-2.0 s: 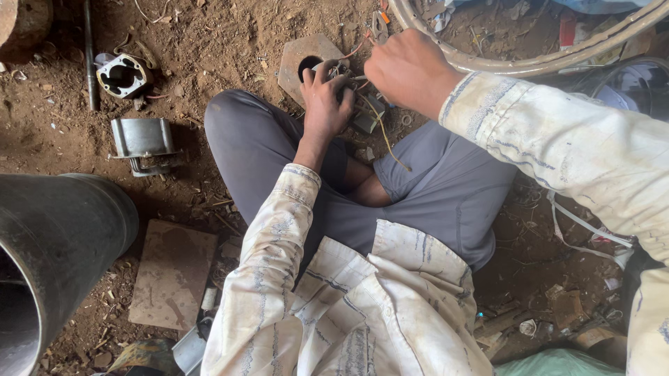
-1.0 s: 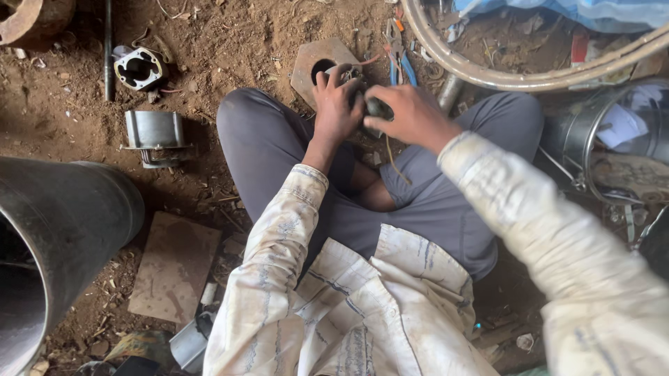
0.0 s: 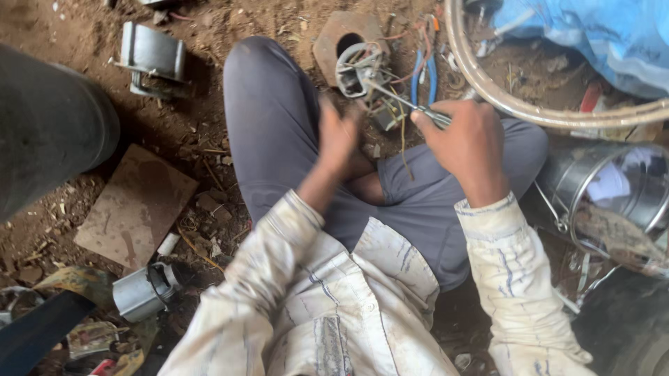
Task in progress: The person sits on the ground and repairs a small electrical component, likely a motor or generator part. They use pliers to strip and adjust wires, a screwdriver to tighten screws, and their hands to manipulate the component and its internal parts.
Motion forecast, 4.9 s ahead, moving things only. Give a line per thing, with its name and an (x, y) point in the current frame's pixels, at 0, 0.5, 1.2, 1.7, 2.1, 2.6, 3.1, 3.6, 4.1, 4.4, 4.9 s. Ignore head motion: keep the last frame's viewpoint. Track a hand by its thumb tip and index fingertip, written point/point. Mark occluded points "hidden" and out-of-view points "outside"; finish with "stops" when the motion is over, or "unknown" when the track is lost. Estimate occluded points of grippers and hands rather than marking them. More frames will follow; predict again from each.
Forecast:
small electric motor with wires: (361, 71) (367, 74) (369, 72) (370, 72) (372, 71) (375, 76) (377, 70) (374, 66) stops
green-handled screwdriver: (414, 107) (383, 103) (385, 105) (383, 101) (385, 101) (376, 97) (387, 90) (378, 88) (378, 89) (376, 85) (360, 78)
left hand: (366, 106)/(339, 82) (365, 102)/(378, 103) (368, 98)/(382, 100) (368, 96)/(381, 98) (370, 96)/(383, 98) (368, 102)/(378, 103) (374, 91)/(377, 97) stops
right hand: (415, 116)/(429, 111) (384, 111)/(405, 100) (385, 109)/(402, 108) (383, 107)/(401, 107) (385, 107)/(405, 108) (378, 96)/(402, 96) (393, 92)/(417, 98) (384, 92)/(409, 97) (381, 93)/(404, 97) (379, 86)/(406, 85) (367, 85)/(385, 77)

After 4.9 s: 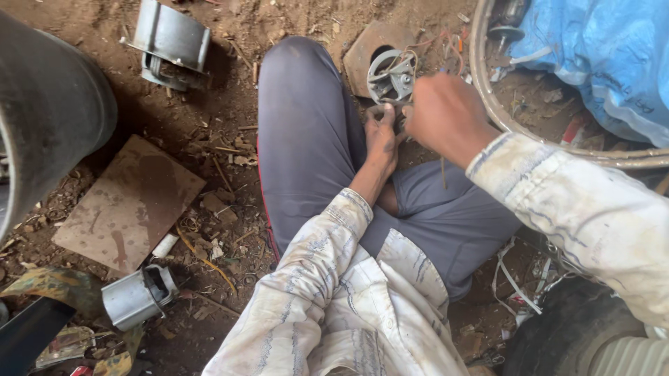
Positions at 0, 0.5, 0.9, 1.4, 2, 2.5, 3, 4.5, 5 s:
small electric motor with wires: (392, 77) (391, 76) (388, 77) (385, 76) (384, 79) (383, 84) (390, 85) (382, 86) (369, 85)
green-handled screwdriver: (401, 103) (395, 102) (395, 102) hidden hidden hidden hidden (415, 113) (414, 168)
left hand: (389, 103)/(389, 106) (390, 103)/(389, 107) (388, 104)/(388, 107) (388, 103)/(390, 110) (375, 106)/(385, 113) (373, 114)/(373, 109) (383, 115)/(368, 98) (378, 113)/(364, 107) (361, 105)/(346, 113)
right hand: (408, 113)/(427, 107) (418, 124)/(422, 122) (405, 113)/(424, 113) (407, 111)/(416, 109) (416, 109)/(416, 100) (410, 115)/(411, 108) (398, 125)/(410, 117) (426, 124)/(429, 118) (406, 172)/(400, 177)

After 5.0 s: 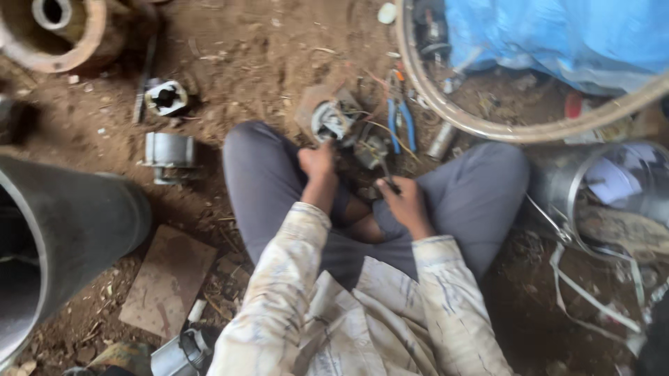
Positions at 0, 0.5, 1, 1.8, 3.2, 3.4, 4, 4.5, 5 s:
green-handled screwdriver: (388, 175) (383, 179) (376, 172) (372, 177) stops
right hand: (379, 182)/(380, 189) (376, 182)/(383, 189) (373, 181)/(382, 189) (368, 185)/(378, 192) stops

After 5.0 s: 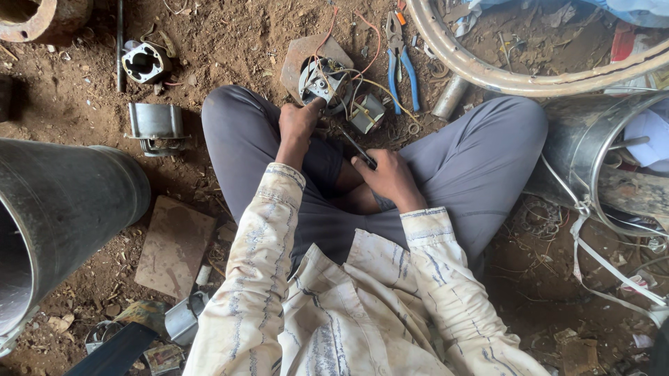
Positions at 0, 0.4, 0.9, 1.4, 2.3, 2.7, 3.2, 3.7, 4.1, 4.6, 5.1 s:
green-handled screwdriver: (360, 149) (361, 149) (367, 144) (374, 140) (390, 106) (333, 41) (346, 37) (328, 40) (327, 29) (323, 47) (327, 43)
left hand: (321, 100)/(317, 113) (321, 101)/(322, 112) (392, 144)/(389, 145) (633, 134)/(638, 84) (313, 114)/(303, 94) (306, 110)/(301, 96) (313, 108)/(305, 97) (309, 109)/(308, 93) (312, 107)/(308, 91) (312, 100)/(289, 78) (314, 105)/(298, 74)
right hand: (354, 158)/(366, 164) (354, 158)/(366, 164) (359, 157)/(366, 151) (370, 144)/(380, 144) (371, 116)/(375, 121) (329, 51)/(337, 46) (341, 62)/(349, 59) (333, 59)/(339, 45) (328, 54)/(346, 43) (335, 60)/(344, 48) (329, 66)/(340, 61)

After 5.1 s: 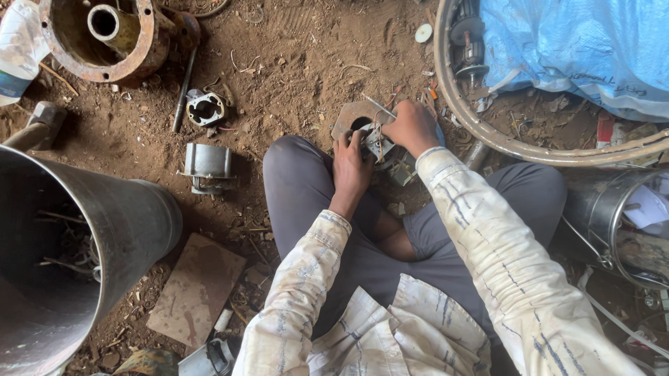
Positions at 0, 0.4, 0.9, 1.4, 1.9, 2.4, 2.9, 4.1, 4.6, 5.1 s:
green-handled screwdriver: (386, 111) (383, 111) (383, 119) (386, 117) (386, 115) (386, 116) (389, 117) (387, 123) (410, 119) (401, 125)
right hand: (385, 128)/(394, 125) (387, 124)/(392, 125) (383, 127)/(391, 127) (383, 132)/(390, 129) (383, 131)/(392, 129) (382, 131)/(390, 127) (382, 131)/(392, 130) (390, 133)/(393, 129) (402, 125)/(404, 121) (398, 140)/(399, 141)

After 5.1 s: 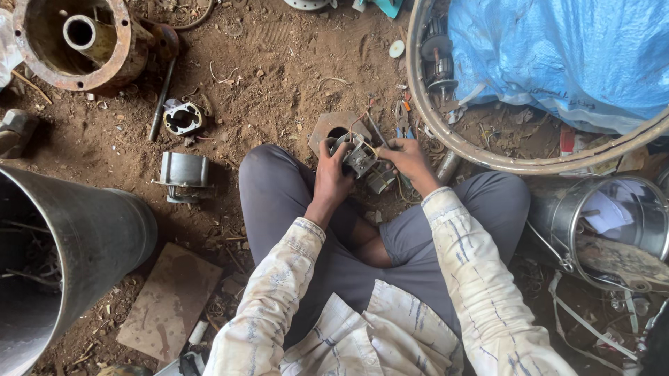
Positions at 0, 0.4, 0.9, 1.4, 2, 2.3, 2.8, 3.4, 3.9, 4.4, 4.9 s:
green-handled screwdriver: (382, 137) (379, 137) (377, 136) (377, 141) (427, 168) (522, 217) (604, 265) (408, 181) (403, 183) stops
left hand: (350, 172)/(350, 144) (353, 172)/(351, 145) (358, 172)/(353, 146) (354, 174)/(353, 146) (351, 171)/(348, 142) (344, 172)/(348, 143) (346, 176)/(349, 144) (367, 161)/(339, 132) (365, 162)/(350, 144) stops
right hand: (379, 151)/(380, 152) (376, 150)/(379, 150) (379, 150)/(381, 149) (378, 155)/(380, 153) (413, 158)/(413, 156) (511, 199)/(509, 201) (658, 246)/(654, 247) (412, 190)/(420, 191) (406, 186)/(415, 190) (402, 187)/(411, 189) (399, 189)/(410, 190)

